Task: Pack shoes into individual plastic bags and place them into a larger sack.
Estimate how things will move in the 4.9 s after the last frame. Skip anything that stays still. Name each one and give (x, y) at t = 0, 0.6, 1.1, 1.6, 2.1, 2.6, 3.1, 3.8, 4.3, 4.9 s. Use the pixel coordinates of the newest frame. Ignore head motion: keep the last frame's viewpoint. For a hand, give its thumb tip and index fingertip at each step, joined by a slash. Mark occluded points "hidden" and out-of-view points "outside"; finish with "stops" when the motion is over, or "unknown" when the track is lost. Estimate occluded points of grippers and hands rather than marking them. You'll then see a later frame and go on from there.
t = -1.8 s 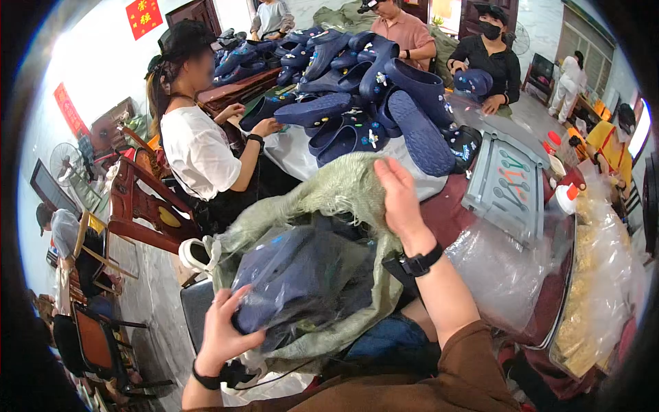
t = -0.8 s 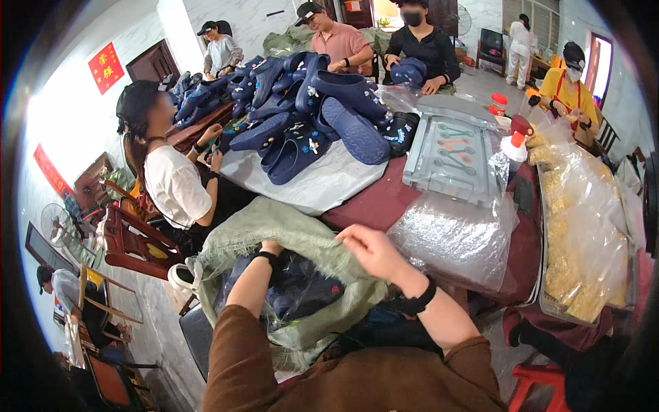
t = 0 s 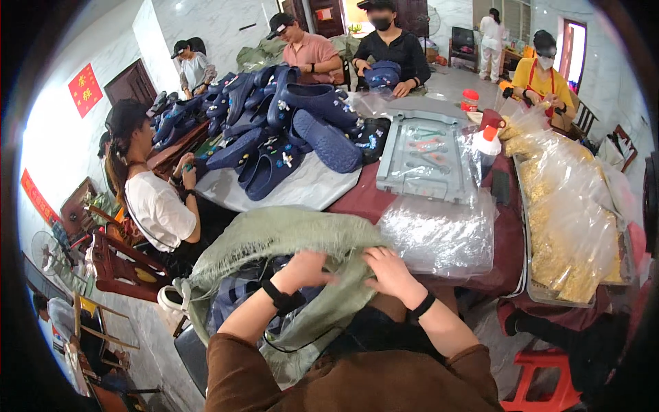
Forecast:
green woven sack: (288, 268) (294, 246) stops
navy clog with white bunny charm: (255, 170) (255, 170) (255, 170) (258, 165) (270, 170) (362, 154) (428, 236) (421, 238) (430, 237) (428, 238)
navy clog with green and blue round charms: (273, 175) (273, 175) (273, 175) (277, 174) (294, 177) (396, 165) (460, 253) (462, 247) (471, 244) (458, 242)
left hand: (338, 281)/(326, 261) (401, 348)/(442, 286) (329, 138)/(314, 130) (252, 188)/(248, 179) (276, 192)/(269, 192) (358, 204)/(350, 196) (437, 291)/(425, 277) (418, 296)/(403, 261) (418, 292)/(415, 275) (424, 287)/(427, 276)
right hand: (368, 279)/(364, 259) (425, 254)/(437, 230) (435, 266)/(442, 252) (442, 285)/(447, 275) (437, 282)/(442, 271) (433, 288)/(441, 270) (457, 285)/(474, 267) (429, 296)/(449, 276) (448, 288)/(459, 276) (430, 296)/(461, 266)

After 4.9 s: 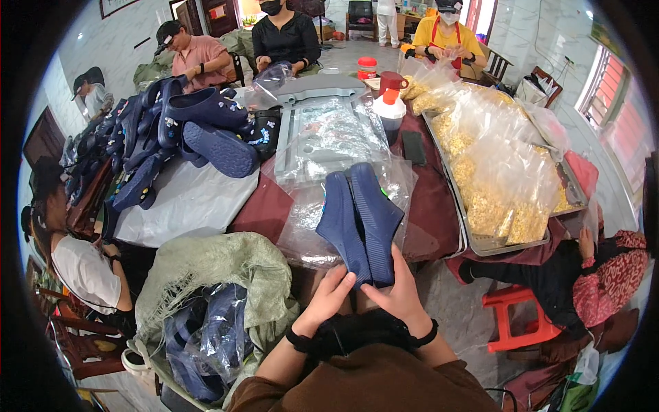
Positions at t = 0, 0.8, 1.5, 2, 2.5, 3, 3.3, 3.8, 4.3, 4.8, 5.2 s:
navy clog with white bunny charm: (342, 227) (360, 230) (362, 229) (390, 252) (436, 227) (435, 217) (401, 223) (370, 235) (358, 232) (355, 237) (356, 232)
navy clog with green and blue round charms: (376, 221) (393, 216) (395, 211) (418, 213) (462, 186) (473, 173) (448, 182) (419, 211) (390, 218) (389, 218) (386, 224)
clear plastic bag: (335, 142) (335, 142) (333, 137) (338, 177) (346, 211) (339, 224) (328, 224) (318, 220) (314, 216) stops
left hand: (355, 277)/(356, 264) (364, 260)/(354, 240) (300, 163)/(268, 140) (305, 196)/(306, 195) (337, 225)/(316, 186) (356, 285)/(344, 268) (352, 264)/(340, 240) (335, 261)/(337, 250) (341, 255)/(336, 249) (328, 244)/(325, 246) (329, 241)/(325, 246)
right hand: (365, 285)/(388, 245) (383, 277)/(420, 236) (388, 279)/(423, 237) (448, 269)/(448, 244) (490, 273)/(478, 251) (492, 273)/(480, 247) (461, 261)/(466, 231) (405, 274)/(437, 235) (368, 272)/(402, 227) (388, 246)/(389, 240) (403, 241)/(401, 237)

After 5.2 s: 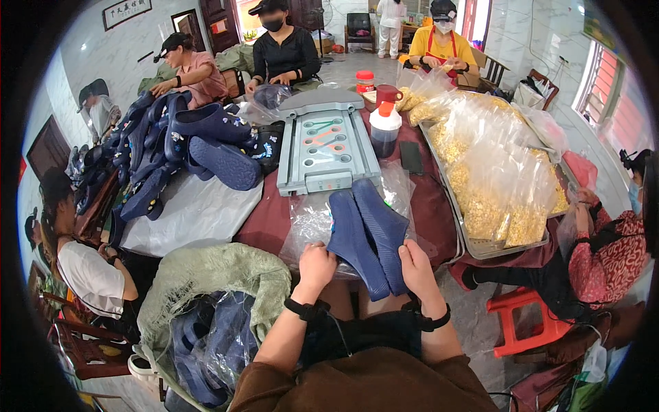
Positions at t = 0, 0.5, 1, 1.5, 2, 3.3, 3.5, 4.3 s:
navy clog with white bunny charm: (354, 239) (352, 230) (403, 226) (412, 234) (413, 237) (376, 279) stops
navy clog with green and blue round charms: (383, 232) (384, 219) (425, 219) hidden hidden (393, 245) (396, 251) (401, 254)
clear plastic bag: (314, 221) (315, 223) (334, 234) (345, 239) (334, 229) (344, 208) (345, 208) (340, 213)
left hand: (330, 250)/(326, 255) (337, 253)/(327, 252) (333, 267)/(337, 247) (317, 235)/(322, 231) (327, 242)/(330, 234) (331, 230)/(324, 232) (326, 229)/(332, 230) (350, 247)/(352, 241)
right hand: (400, 247)/(399, 244) (361, 275)/(414, 228) (416, 258)/(435, 235) (434, 267)/(441, 246) (437, 274)/(442, 250) (424, 330)/(422, 263) (409, 325)/(428, 261) (396, 317)/(432, 263)

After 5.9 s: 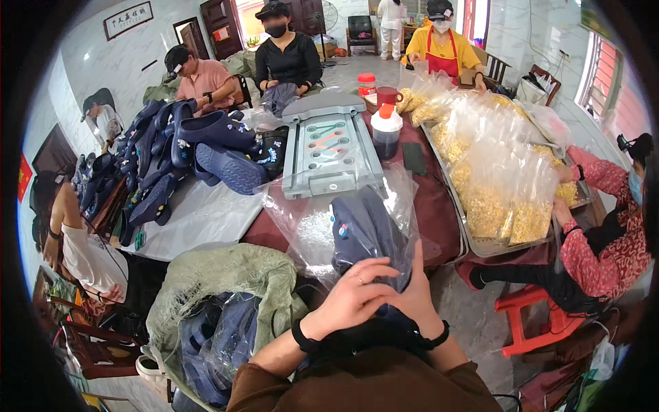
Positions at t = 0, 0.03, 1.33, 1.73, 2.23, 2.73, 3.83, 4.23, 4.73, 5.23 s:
navy clog with white bunny charm: (355, 237) (353, 235) (321, 245) (321, 234) (318, 227) (318, 222) (329, 224) stops
navy clog with green and blue round charms: (384, 229) (383, 229) (354, 233) (352, 227) (352, 222) (353, 223) (364, 226) (363, 226) (362, 225) (353, 224)
left hand: (384, 296)/(389, 290) (382, 296)/(388, 290) (349, 304)/(312, 258) (339, 290)/(309, 255) (335, 270)/(310, 258) (330, 260)/(307, 243) (334, 278)/(343, 253) (330, 290)/(336, 264) (340, 272)/(322, 245) (353, 283)/(315, 247)
right hand: (377, 293)/(422, 239) (374, 292)/(419, 237) (373, 287)/(394, 230) (359, 289)/(367, 252) (379, 270)/(386, 264) (395, 261)/(397, 255) (400, 280)/(404, 277) (398, 285)/(415, 257) (372, 284)/(381, 254) (364, 292)/(346, 261)

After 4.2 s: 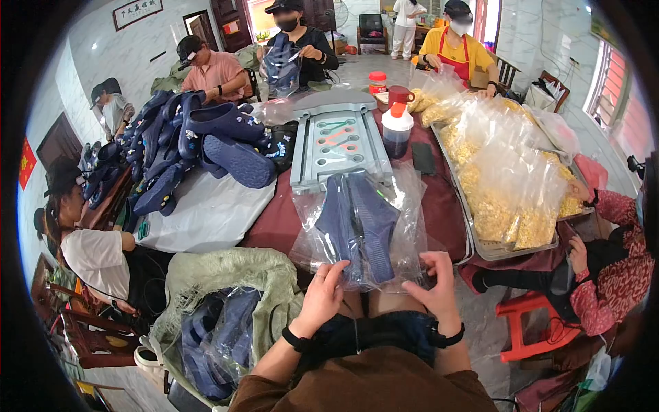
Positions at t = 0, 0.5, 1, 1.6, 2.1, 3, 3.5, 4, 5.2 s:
green woven sack: (227, 297) (227, 297) (227, 297) (227, 297) (226, 313) (233, 315) (259, 321) stops
navy clog with white bunny charm: (338, 227) (335, 226) (336, 222) (178, 270) (204, 334) hidden hidden hidden hidden
navy clog with green and blue round charms: (374, 225) (372, 224) (363, 222) (170, 225) (234, 341) hidden hidden hidden hidden
clear plastic bag: (355, 231) (354, 228) (348, 224) (172, 252) (214, 339) (219, 340) (224, 350) stops
navy clog with lettering charm: (238, 161) (238, 161) (238, 161) (238, 161) (238, 161) (238, 161) (238, 161) (238, 161) (252, 205)
left hand: (336, 287)/(344, 262) (348, 269)/(331, 242) (360, 282)/(324, 244) (141, 320)/(132, 282) (185, 375)/(169, 346) (235, 326)/(202, 305) (257, 301)/(240, 273) (299, 153)/(291, 128) (268, 192)/(254, 190)
right hand: (405, 286)/(424, 258) (379, 283)/(390, 254) (371, 290)/(354, 259) (291, 266)/(294, 246) (244, 238)/(253, 241) (247, 338)/(263, 326) (331, 267)/(333, 244) (371, 255)/(377, 235) (387, 259)/(395, 243)

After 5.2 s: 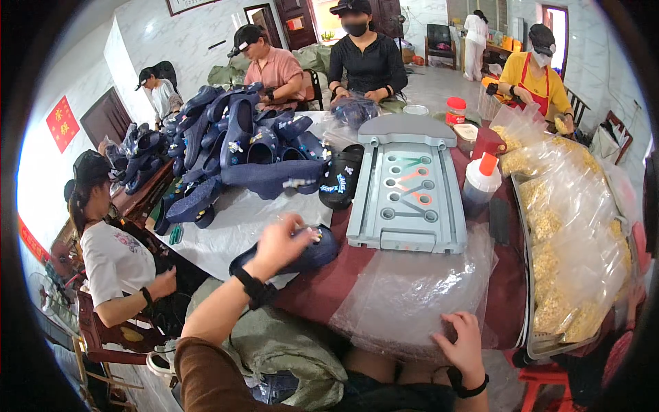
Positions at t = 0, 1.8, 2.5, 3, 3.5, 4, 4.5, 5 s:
navy clog with lettering charm: (293, 252) (322, 266) (447, 312) (450, 316) (456, 321) (452, 319) (458, 315) (484, 304)
navy clog with white and blue charms: (273, 177) (263, 251) (396, 323) (396, 331) (393, 330) (411, 328) (419, 329) (440, 329)
left hand: (315, 236)/(298, 229) (286, 280)/(268, 272) (425, 341)/(406, 326) (414, 374)/(398, 345) (397, 369)/(393, 348) (412, 364)/(417, 343) (406, 361)/(421, 341) (407, 353)/(411, 343)
right hand: (434, 337)/(446, 319) (430, 337)/(442, 322) (455, 334)/(470, 309) (416, 358)/(437, 339) (428, 364)/(439, 353) (440, 360)/(439, 339) (395, 374)/(463, 333) (476, 360)/(504, 326)

